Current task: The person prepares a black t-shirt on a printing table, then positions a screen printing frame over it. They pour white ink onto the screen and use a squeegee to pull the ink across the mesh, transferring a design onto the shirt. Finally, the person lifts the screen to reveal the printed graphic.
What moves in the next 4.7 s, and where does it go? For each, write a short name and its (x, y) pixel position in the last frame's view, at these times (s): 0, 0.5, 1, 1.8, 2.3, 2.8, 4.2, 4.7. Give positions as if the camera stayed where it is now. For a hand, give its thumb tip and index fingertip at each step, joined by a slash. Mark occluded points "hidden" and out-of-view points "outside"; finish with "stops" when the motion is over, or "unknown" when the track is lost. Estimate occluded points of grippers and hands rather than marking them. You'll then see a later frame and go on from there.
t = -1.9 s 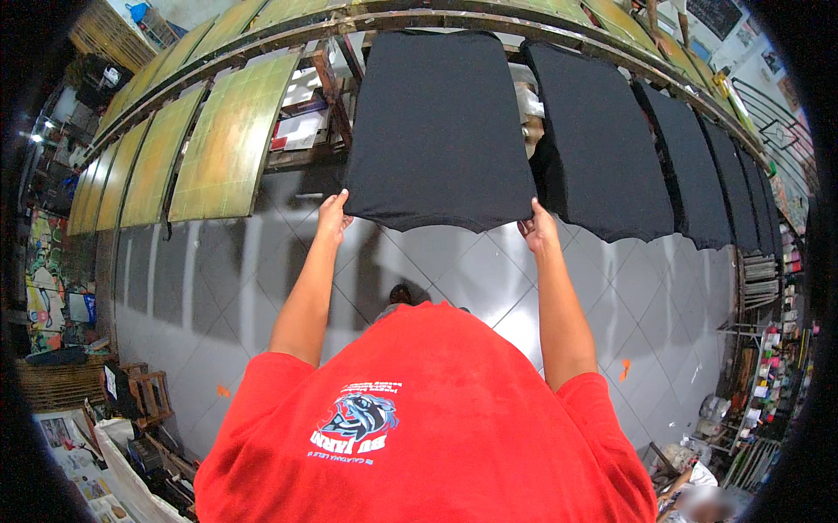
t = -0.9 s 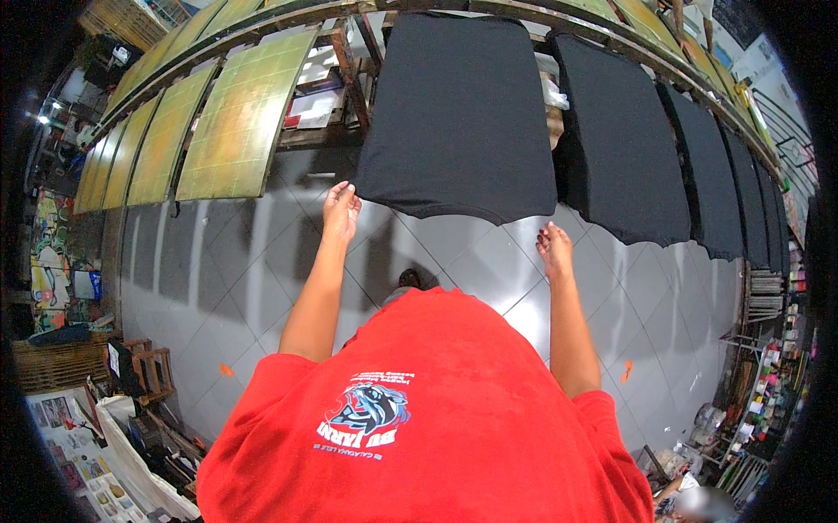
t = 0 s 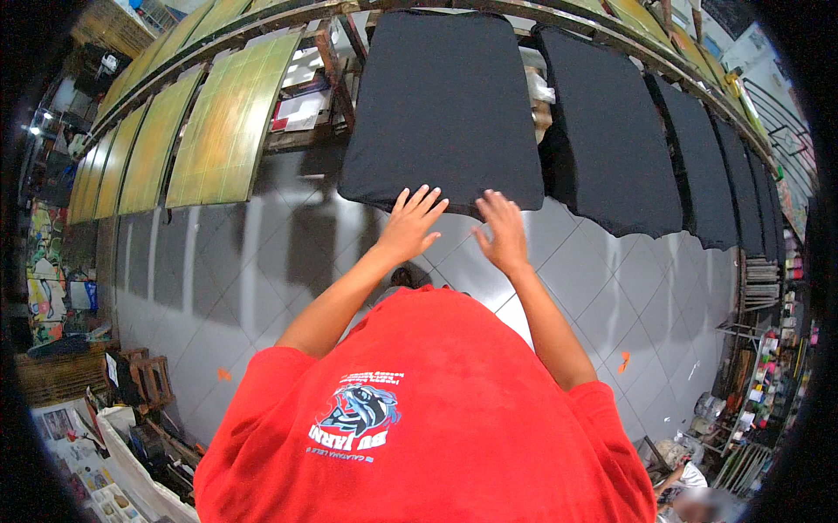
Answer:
left hand: (437, 235)/(446, 202) (346, 160)/(352, 167) (331, 170)/(332, 182) (359, 129)/(355, 143) (353, 136)/(351, 147) (356, 104)/(368, 115) (388, 201)/(388, 209) (398, 204)/(399, 211)
right hand: (477, 226)/(483, 198) (550, 185)/(548, 184) (557, 189)/(559, 187) (549, 188)/(542, 189) (552, 195)/(548, 197) (553, 192)/(544, 198) (547, 200)/(541, 209) (547, 209)/(540, 216)

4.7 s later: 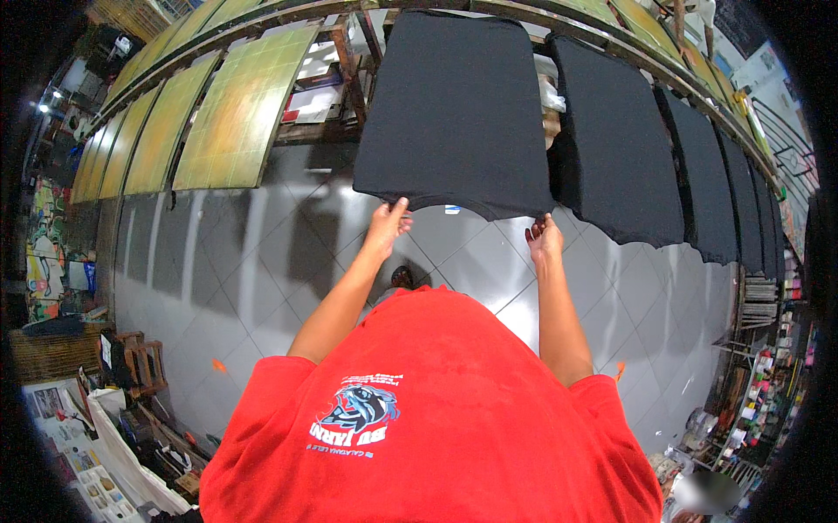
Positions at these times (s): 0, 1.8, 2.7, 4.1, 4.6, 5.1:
left hand: (404, 200)/(405, 208) (457, 235)/(458, 195) (447, 211)/(452, 200) (419, 122)/(401, 92) (445, 198)/(447, 155) (471, 219)/(459, 180)
right hand: (551, 212)/(543, 220) (466, 227)/(471, 190) (472, 214)/(461, 193) (493, 134)/(508, 106) (477, 200)/(470, 165) (468, 210)/(467, 166)

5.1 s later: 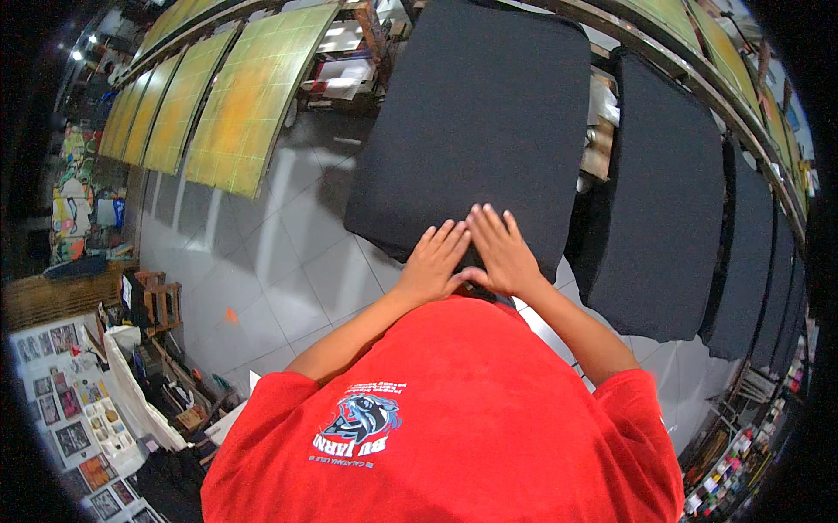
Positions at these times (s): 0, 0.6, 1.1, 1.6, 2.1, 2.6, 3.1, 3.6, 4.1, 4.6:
left hand: (469, 272)/(467, 227) (409, 159)/(384, 126) (444, 225)/(459, 177) (444, 234)/(463, 197) (468, 274)/(486, 224) (429, 176)/(447, 137) (440, 157)/(456, 119) (404, 213)/(420, 171) (498, 153)/(508, 115) (463, 196)/(473, 155)
right hand: (466, 266)/(479, 213) (477, 200)/(504, 159) (512, 220)/(555, 203) (504, 244)/(547, 226) (474, 265)/(508, 229) (472, 241)/(519, 213) (452, 245)/(495, 222) (472, 237)/(519, 223) (473, 190)/(511, 160) (461, 206)/(501, 165)

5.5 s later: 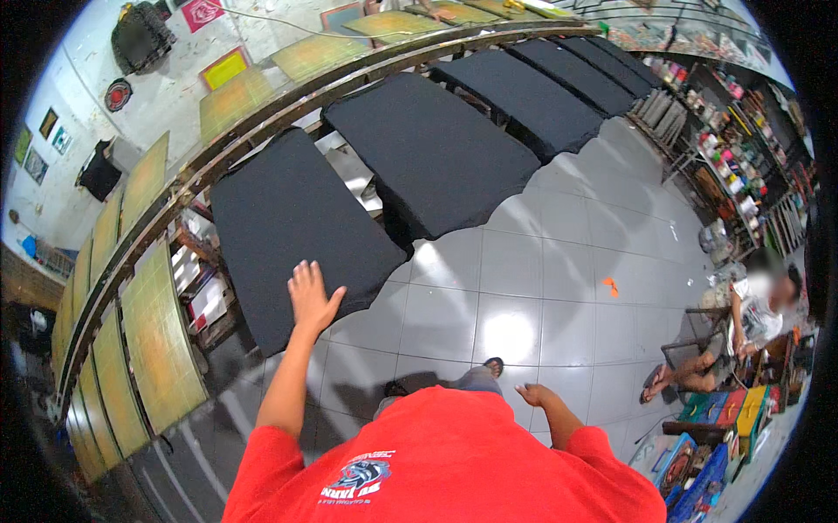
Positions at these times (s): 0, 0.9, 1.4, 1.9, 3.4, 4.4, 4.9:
right hand: (513, 386)/(523, 385) (620, 295)/(621, 295) (625, 347)/(623, 359) (684, 207)/(685, 211) (668, 124)/(667, 126) (618, 70)/(615, 71) (596, 60)/(595, 62)

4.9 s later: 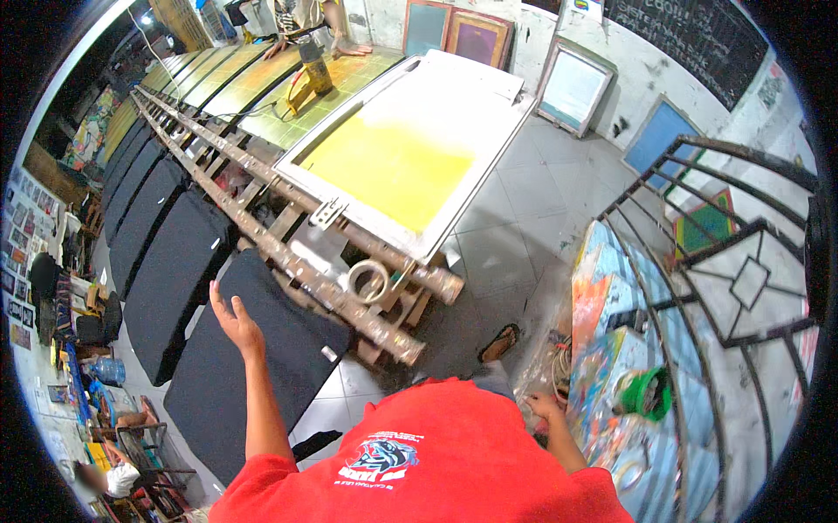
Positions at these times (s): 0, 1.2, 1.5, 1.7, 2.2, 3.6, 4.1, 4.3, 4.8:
screen printing frame with squeegee: (409, 146) (409, 146) (409, 146) (436, 133) (422, 145) (427, 304) (320, 452) (284, 469) (208, 471)
left hand: (240, 297)/(222, 281) (532, 150)/(527, 165) (543, 134)/(531, 142) (534, 126)/(525, 138) (527, 131)/(523, 143) (591, 354)/(581, 346) (463, 514)/(466, 497) outside/(406, 518) outside
right hand: (524, 397)/(529, 396) (493, 53)/(487, 59) (425, 46)/(418, 54) (391, 61)/(387, 67) (378, 79)/(383, 92) (393, 124)/(376, 133) (321, 235)/(331, 238) (321, 258)/(334, 278) (260, 332)/(288, 349)

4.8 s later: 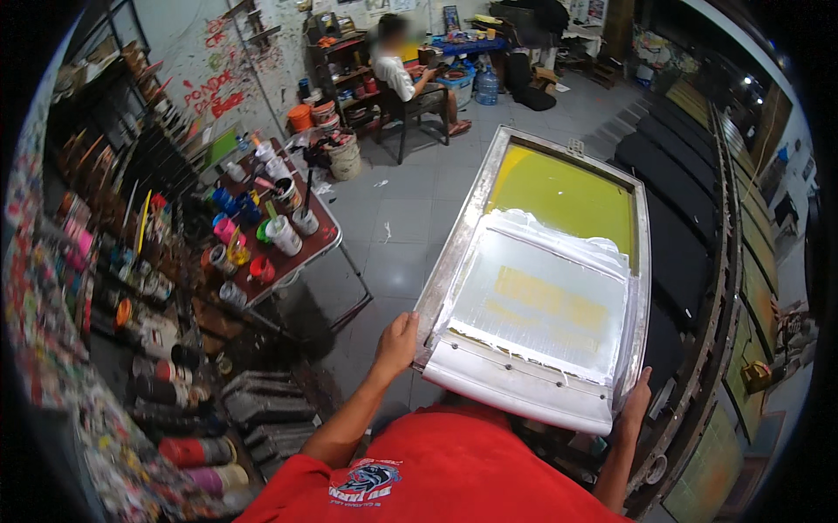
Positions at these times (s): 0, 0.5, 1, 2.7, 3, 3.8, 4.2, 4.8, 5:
screen printing frame with squeegee: (543, 275) (524, 208) (532, 179) (534, 208) (536, 209) (550, 202) stops
left hand: (413, 312)/(413, 324) (414, 198)/(416, 211) (455, 145)/(453, 157) (517, 157)/(512, 167) (519, 157)/(512, 167) (488, 134)/(485, 141) (505, 123)/(502, 123) (523, 120)/(519, 119) (518, 119)/(514, 119)
right hand: (649, 368)/(625, 386) (596, 333)/(570, 341) (521, 281)/(507, 290) (439, 257)/(434, 268) (436, 260)/(434, 272) (470, 123)/(474, 133) (500, 129)/(500, 135) (531, 118)/(527, 118) (529, 116)/(527, 117)

